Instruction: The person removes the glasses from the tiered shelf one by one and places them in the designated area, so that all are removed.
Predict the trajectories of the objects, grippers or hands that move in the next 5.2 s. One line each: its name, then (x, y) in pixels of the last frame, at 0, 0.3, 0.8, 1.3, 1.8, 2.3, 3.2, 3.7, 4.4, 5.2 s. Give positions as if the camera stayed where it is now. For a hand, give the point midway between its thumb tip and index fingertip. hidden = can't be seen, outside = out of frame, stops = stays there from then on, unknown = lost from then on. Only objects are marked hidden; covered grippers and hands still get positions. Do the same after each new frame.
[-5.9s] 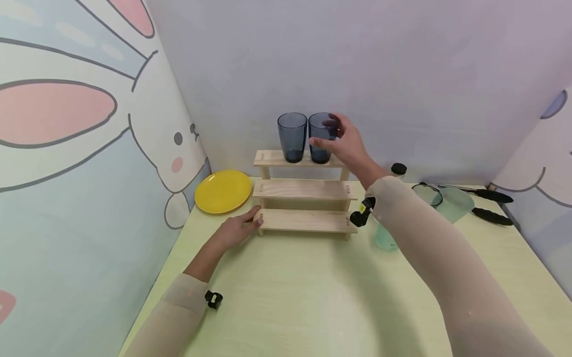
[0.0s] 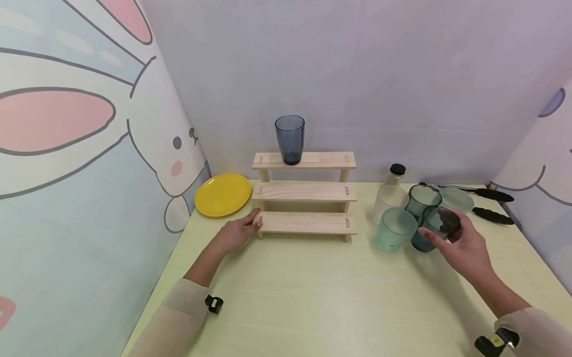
right hand: (437, 222) (436, 225) (437, 226) (437, 224) (445, 212) (444, 188) (395, 153) (363, 145) (322, 139) (300, 131)

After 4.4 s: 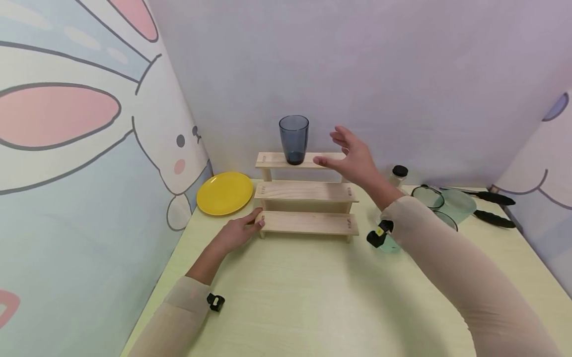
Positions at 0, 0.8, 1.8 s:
right hand: (326, 140) (304, 131) (292, 123)

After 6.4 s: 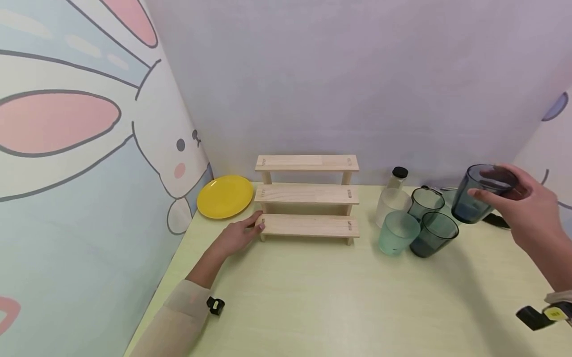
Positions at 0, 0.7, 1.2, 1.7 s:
dark blue translucent glass: (479, 193) (485, 211) (477, 225) (467, 234)
right hand: (484, 182) (490, 202) (478, 217) (472, 229)

